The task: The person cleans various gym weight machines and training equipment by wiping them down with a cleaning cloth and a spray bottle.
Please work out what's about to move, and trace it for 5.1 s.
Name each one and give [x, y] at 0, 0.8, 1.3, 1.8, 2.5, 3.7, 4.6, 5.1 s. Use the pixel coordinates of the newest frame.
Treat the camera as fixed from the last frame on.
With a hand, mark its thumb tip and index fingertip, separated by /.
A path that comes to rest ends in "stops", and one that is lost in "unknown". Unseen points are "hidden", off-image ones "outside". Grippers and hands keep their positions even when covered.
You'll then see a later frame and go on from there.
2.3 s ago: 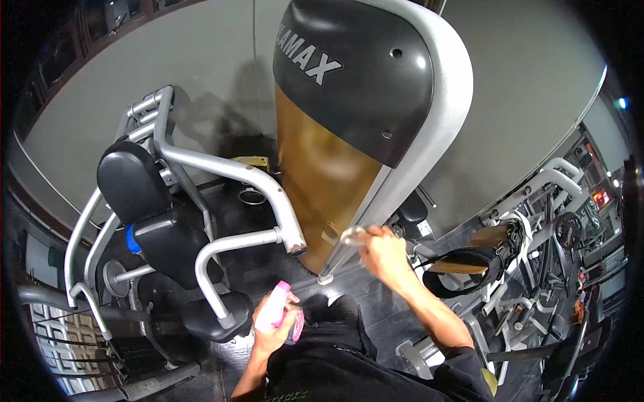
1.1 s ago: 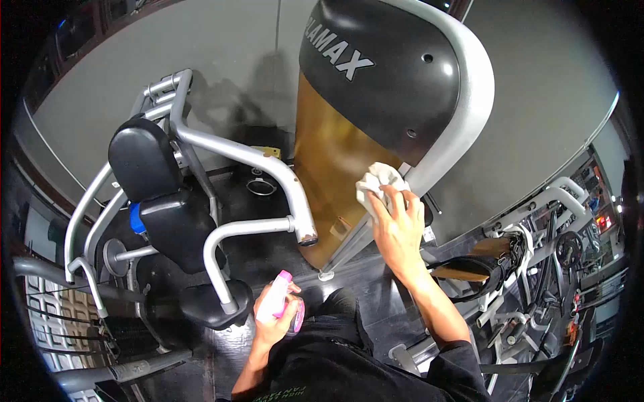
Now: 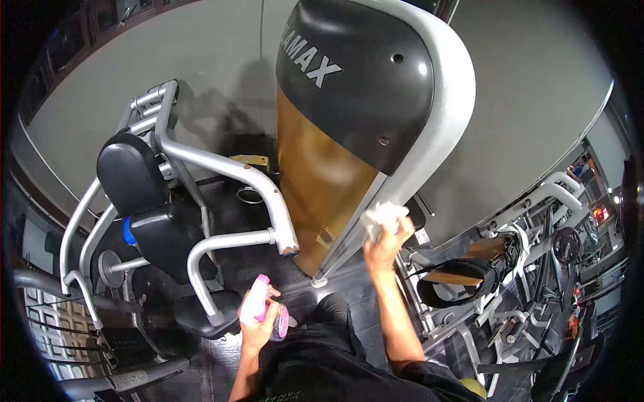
white cleaning cloth: [382, 219] [368, 238] [404, 206] [370, 248] [246, 230] [323, 192] [304, 168] [319, 167]
clear spray bottle with pink nozzle: [266, 308] [290, 301] [321, 297] [353, 288] [270, 251] [370, 231] [338, 204] [366, 234]
left hand: [277, 304]/[268, 284] [300, 296]/[293, 280] [332, 291]/[320, 272] [358, 283]/[354, 268] [283, 261]/[269, 234] [319, 175]/[298, 162] [294, 156]/[285, 155] [326, 173]/[310, 158]
right hand: [375, 233]/[379, 214] [359, 249]/[370, 234] [405, 206]/[411, 195] [371, 260]/[379, 243] [278, 281]/[279, 228] [363, 215]/[363, 214] [328, 193]/[333, 191] [369, 220]/[377, 204]

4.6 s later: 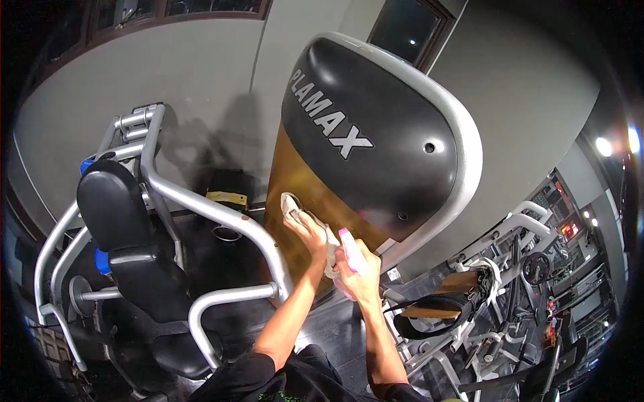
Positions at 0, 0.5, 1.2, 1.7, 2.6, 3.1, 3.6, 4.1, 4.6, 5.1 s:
white cleaning cloth: [307, 223] [324, 225] [325, 230] [341, 231] [292, 196] [281, 177] [287, 184] [287, 184] [286, 191] [323, 232]
clear spray bottle with pink nozzle: [349, 263] [376, 290] [399, 313] [383, 305] [346, 281] [318, 255] [302, 251] [299, 247] [315, 269] [331, 298]
left hand: [299, 212]/[286, 208] [331, 231]/[314, 215] [329, 221]/[322, 198] [344, 230]/[339, 213] [270, 156]/[277, 150] [279, 159]/[263, 148] [294, 196]/[283, 172] [287, 194]/[280, 168] [291, 203]/[281, 183] [334, 261]/[348, 268]
right hand: [339, 253]/[343, 252] [378, 278]/[384, 263] [411, 303]/[402, 300] [380, 298]/[376, 294] [336, 277]/[334, 273] [307, 250]/[306, 246] [287, 247]/[287, 243] [290, 239]/[294, 234] [311, 260]/[315, 252] [330, 292]/[335, 286]

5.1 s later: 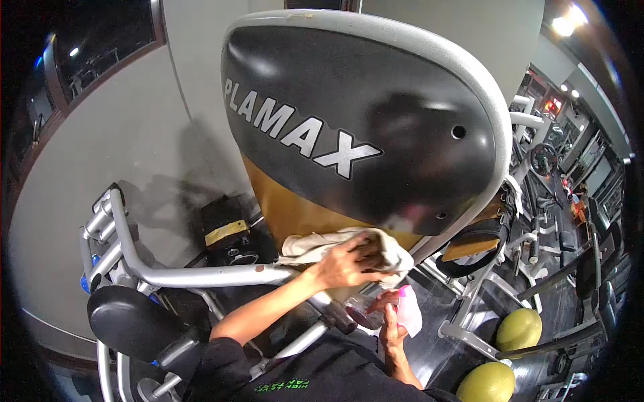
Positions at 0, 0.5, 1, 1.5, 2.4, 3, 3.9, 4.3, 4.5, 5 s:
white cleaning cloth: [347, 249] [345, 248] [280, 211] [258, 189] [284, 216] [296, 212] [349, 250] [403, 259] [394, 267] [284, 237]
clear spray bottle with pink nozzle: [387, 312] [387, 311] [374, 305] [356, 296] [358, 291] [368, 290] [389, 304] [396, 309] stops
left hand: [373, 273]/[391, 275] [372, 268]/[385, 262] [282, 213]/[270, 191] [235, 145]/[230, 139] [293, 215]/[273, 194] [308, 231]/[298, 205] [356, 266]/[364, 257] [388, 273]/[406, 262] [370, 279]/[379, 278] [279, 230]/[256, 216]
right hand: [384, 308]/[384, 296] [386, 310]/[385, 299] [368, 302]/[368, 292] [347, 292]/[344, 282] [350, 288]/[348, 280] [360, 287]/[361, 274] [385, 297]/[386, 291] [391, 307]/[392, 300] stops

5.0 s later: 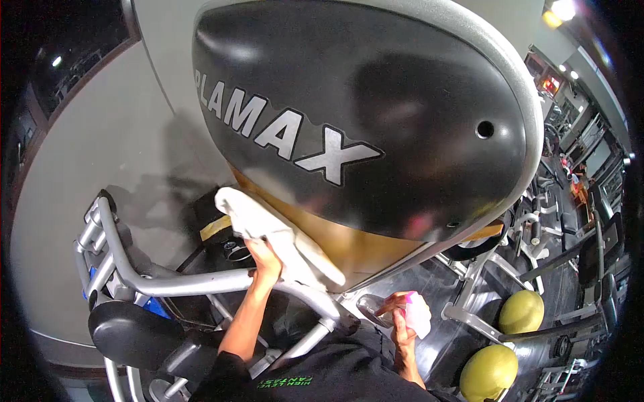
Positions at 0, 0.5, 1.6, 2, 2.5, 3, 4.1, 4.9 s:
white cleaning cloth: [277, 236] [296, 233] [268, 220] [266, 217] [275, 226] [280, 234] [321, 202] [405, 241]
clear spray bottle with pink nozzle: [397, 313] [392, 307] [387, 304] [389, 305] [391, 305] [394, 308] [463, 275] [485, 279]
left hand: [271, 230]/[245, 215] [310, 246]/[304, 229] [289, 228]/[280, 218] [286, 222]/[276, 206] [294, 229]/[289, 221] [301, 234]/[290, 223] [353, 214]/[327, 183] [425, 235]/[423, 222]
right hand: [390, 312]/[392, 304] [385, 307]/[385, 299] [379, 304]/[382, 293] unknown

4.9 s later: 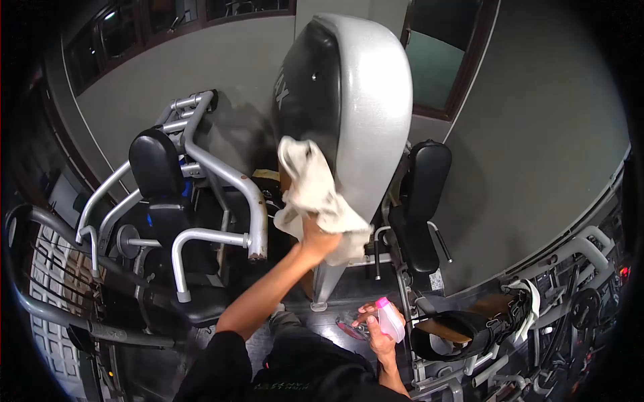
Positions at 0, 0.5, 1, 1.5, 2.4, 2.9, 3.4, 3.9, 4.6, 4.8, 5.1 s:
white cleaning cloth: [317, 199] [305, 138] [308, 153] [304, 132] [314, 220] [298, 203] [306, 214] [316, 216] [298, 181] [299, 189] [295, 192]
clear spray bottle with pink nozzle: [373, 322] [370, 319] [360, 299] [373, 217] [331, 304] [309, 285] [283, 285] [283, 282] [291, 289] stops
left hand: [341, 217]/[341, 199] [326, 122]/[326, 110] [316, 154]/[321, 135] [306, 121]/[316, 104] [330, 237]/[322, 213] [309, 210]/[304, 189] [317, 218]/[311, 192] [322, 230]/[323, 191] [289, 166]/[281, 154] [312, 204]/[305, 179] [305, 189]/[294, 172]
right hand: [368, 316]/[367, 309] [364, 312]/[363, 305] [356, 296]/[351, 287] [364, 221]/[352, 199] [334, 298]/[333, 290] [312, 282]/[314, 274] [284, 284]/[292, 276] [288, 279]/[294, 273] [296, 285]/[303, 279] stops

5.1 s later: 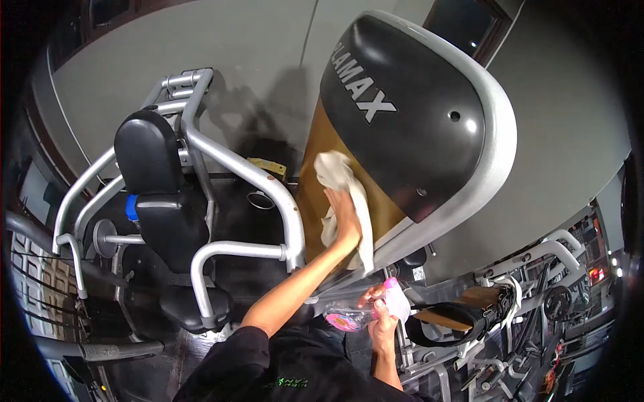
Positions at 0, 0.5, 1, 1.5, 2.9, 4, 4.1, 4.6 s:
white cleaning cloth: [345, 201] [349, 237] [372, 240] [358, 242] [372, 243] [378, 229] [373, 235] [327, 257]
clear spray bottle with pink nozzle: [367, 308] [373, 313] [394, 315] [422, 313] [411, 295] [399, 292] stops
left hand: [357, 200]/[342, 179] [372, 252]/[368, 239] [391, 257]/[393, 239] [381, 255]/[376, 243] [390, 259]/[393, 240] [396, 250]/[397, 227] [388, 254]/[391, 233] [333, 263]/[332, 257]
right hand: [375, 302]/[374, 294] [382, 307]/[381, 300] [403, 307]/[400, 300] [428, 304]/[423, 298] [417, 298]/[413, 286] [402, 290]/[400, 279] stops

